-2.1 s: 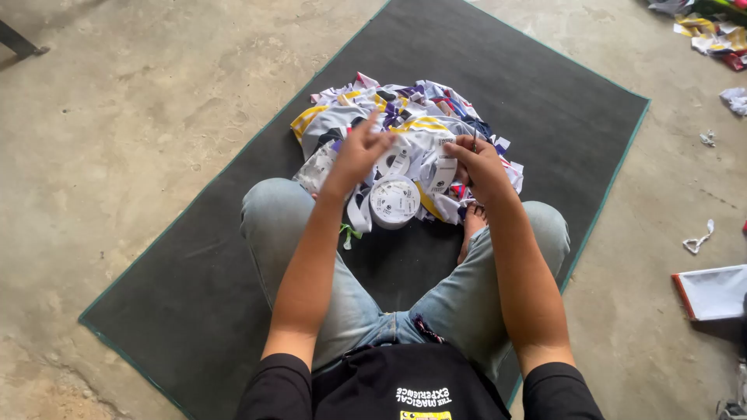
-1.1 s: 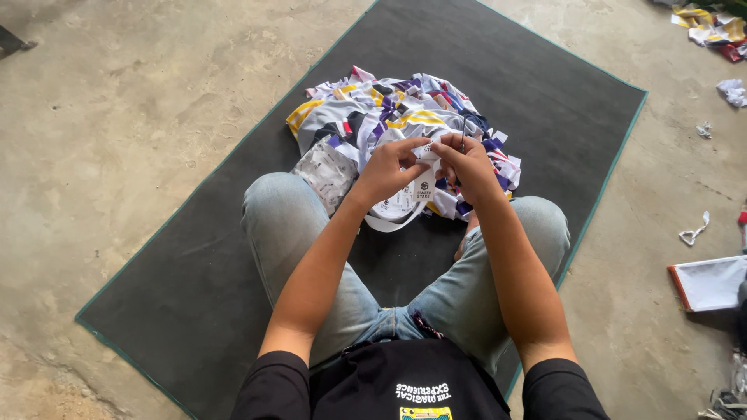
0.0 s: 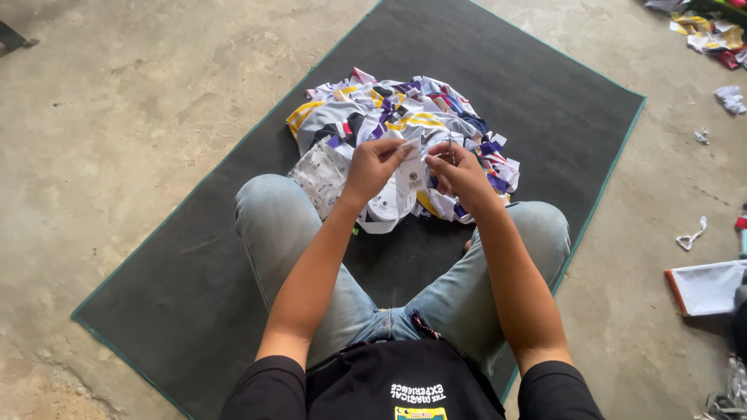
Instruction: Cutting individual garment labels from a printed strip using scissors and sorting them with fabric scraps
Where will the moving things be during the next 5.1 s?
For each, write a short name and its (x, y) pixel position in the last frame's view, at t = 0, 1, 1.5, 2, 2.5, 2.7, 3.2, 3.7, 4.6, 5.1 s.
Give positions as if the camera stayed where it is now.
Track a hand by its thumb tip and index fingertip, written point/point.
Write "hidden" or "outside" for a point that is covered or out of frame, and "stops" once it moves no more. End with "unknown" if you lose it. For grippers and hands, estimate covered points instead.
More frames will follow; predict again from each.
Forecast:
white printed label strip: (411, 169) (405, 161) (412, 162) (412, 162) (415, 166) (419, 165) (426, 172) stops
left hand: (411, 150)/(415, 143) (403, 138)/(402, 129) (418, 146)/(420, 133) (414, 149)/(418, 131) (418, 156)/(422, 127) (422, 160)/(425, 129) (428, 171)/(435, 140) stops
right hand: (428, 158)/(429, 152) (447, 163)/(435, 152) (464, 142)/(452, 143) (474, 138)/(472, 136) (473, 139)/(471, 135) (469, 140)/(464, 140) (462, 143)/(457, 141) stops

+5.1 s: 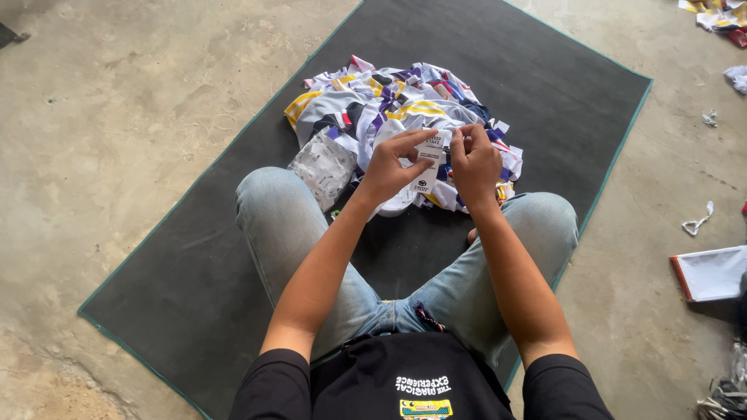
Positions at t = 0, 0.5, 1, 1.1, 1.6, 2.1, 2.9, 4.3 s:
white printed label strip: (428, 163) (428, 164) (429, 165) (430, 165) (425, 160) (421, 155) (428, 157) (414, 158)
black thread snips: (447, 150) (447, 150) (446, 151) (447, 149) (461, 138) (462, 137) (471, 148) (450, 146)
left hand: (429, 164)/(436, 126) (430, 163)/(437, 126) (430, 166)/(437, 128) (431, 167)/(438, 130) (428, 161)/(431, 122) (427, 153)/(425, 113) (432, 157)/(434, 121) (426, 151)/(424, 144)
right hand: (458, 132)/(457, 132) (457, 132)/(457, 132) (457, 134)/(456, 134) (456, 134)/(455, 135) (481, 121)/(463, 132) (432, 150)/(434, 144) (440, 157)/(441, 152) (439, 151)/(438, 149)

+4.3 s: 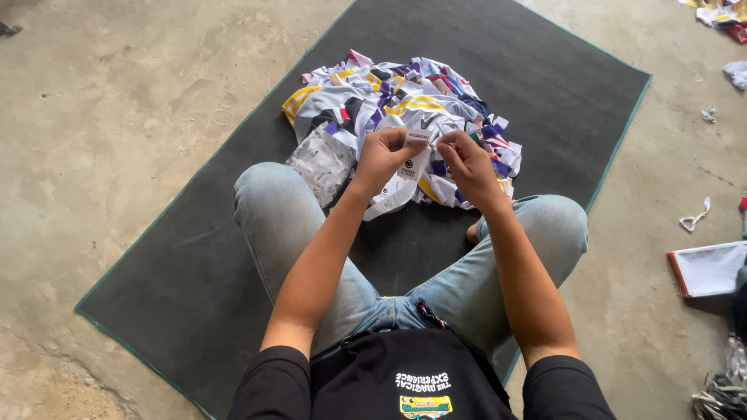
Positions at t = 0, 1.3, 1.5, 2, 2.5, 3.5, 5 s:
white printed label strip: (413, 154) (423, 165) stops
left hand: (426, 146)/(424, 140) (435, 154)/(436, 155) (434, 156)/(435, 156) stops
right hand: (439, 147)/(437, 145) (446, 150)/(446, 164) (445, 150)/(447, 165) (446, 149)/(447, 167) (448, 147)/(447, 165) (444, 147)/(448, 164) (445, 147)/(449, 159)

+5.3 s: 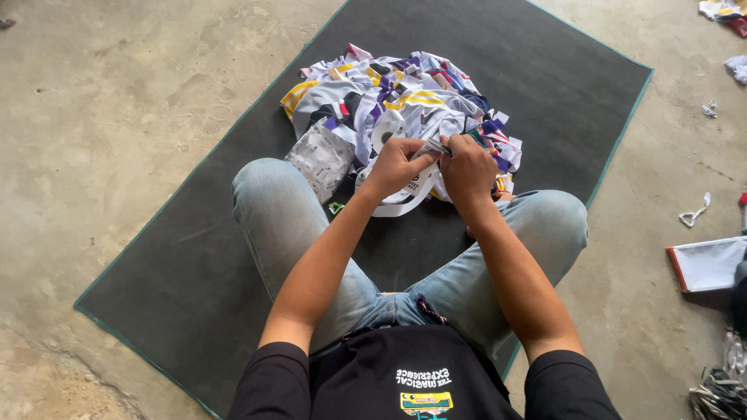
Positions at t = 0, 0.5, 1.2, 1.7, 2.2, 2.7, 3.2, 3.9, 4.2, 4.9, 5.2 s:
white printed label strip: (426, 162) (426, 162) (424, 164) (426, 158) (425, 159) (420, 175) (370, 124) (313, 101) (321, 99) (386, 113) (396, 132)
black thread snips: (445, 149) (445, 150) (466, 135) (477, 129) (469, 132) (478, 125) (507, 158) (434, 163) (435, 168) (434, 136) (436, 124)
single white garment label: hidden hidden hidden (438, 142) (435, 145) (436, 139) (470, 165) hidden hidden hidden hidden
left hand: (432, 157)/(437, 155) (433, 157)/(437, 154) (437, 155)/(438, 157) (439, 157)/(439, 156) (436, 156)/(437, 154) (434, 158)/(431, 156) (355, 99)/(362, 88) (286, 40)/(301, 22) (291, 33)/(305, 18) (373, 115)/(394, 94) (392, 155)/(405, 116)
right hand: (445, 143)/(451, 153) (445, 144)/(450, 156) (436, 139)/(436, 141) (447, 132)/(446, 137) (442, 137)/(440, 139) (450, 130)/(452, 133) (489, 163)/(492, 164) (421, 165)/(431, 170) (422, 163)/(424, 174) (420, 132)/(413, 133) (410, 131)/(416, 124)

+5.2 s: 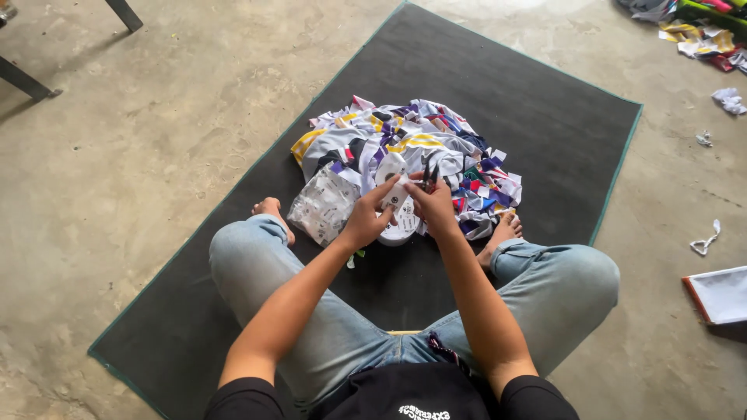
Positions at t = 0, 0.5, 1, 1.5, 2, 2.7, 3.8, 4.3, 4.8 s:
white printed label strip: (393, 187) (395, 197) (410, 212) (397, 208) (394, 209) (407, 199) (404, 206) (401, 208) (397, 207)
black thread snips: (430, 177) (415, 172) (429, 185) (420, 188) (415, 187) (426, 181) (432, 182) (439, 177) (423, 180)
left hand: (391, 207)/(399, 173) (401, 198)/(400, 168) (412, 193)/(414, 174) (398, 214)/(398, 185) (398, 214)/(397, 182) (405, 202)/(401, 168) (402, 199)/(405, 175) stops
right hand: (407, 184)/(412, 178) (399, 190)/(401, 183) (414, 202)/(422, 195) (409, 204)/(413, 198) (401, 204)/(406, 198) (405, 195)/(414, 192) (409, 198)/(418, 192) (418, 191)/(425, 180) (431, 176)/(415, 185)

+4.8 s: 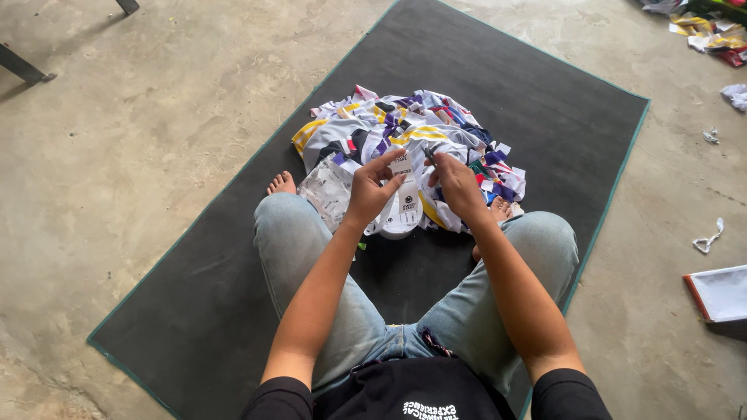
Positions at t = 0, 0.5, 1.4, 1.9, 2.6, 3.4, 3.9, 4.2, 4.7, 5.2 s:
white printed label strip: (404, 187) (409, 187) (410, 189) (415, 194) stops
black thread snips: (432, 159) (449, 180) (442, 182) (433, 182) stops
left hand: (405, 177)/(402, 147) (410, 185)/(409, 148) (412, 188)/(414, 152) (418, 194)/(421, 157) stops
right hand: (441, 155)/(423, 164) (446, 154)/(447, 156) (448, 156)/(447, 162) (442, 165)/(437, 165) (443, 170)/(440, 153) (444, 171)/(438, 154) (444, 171)/(437, 157) (445, 171)/(439, 160) stops

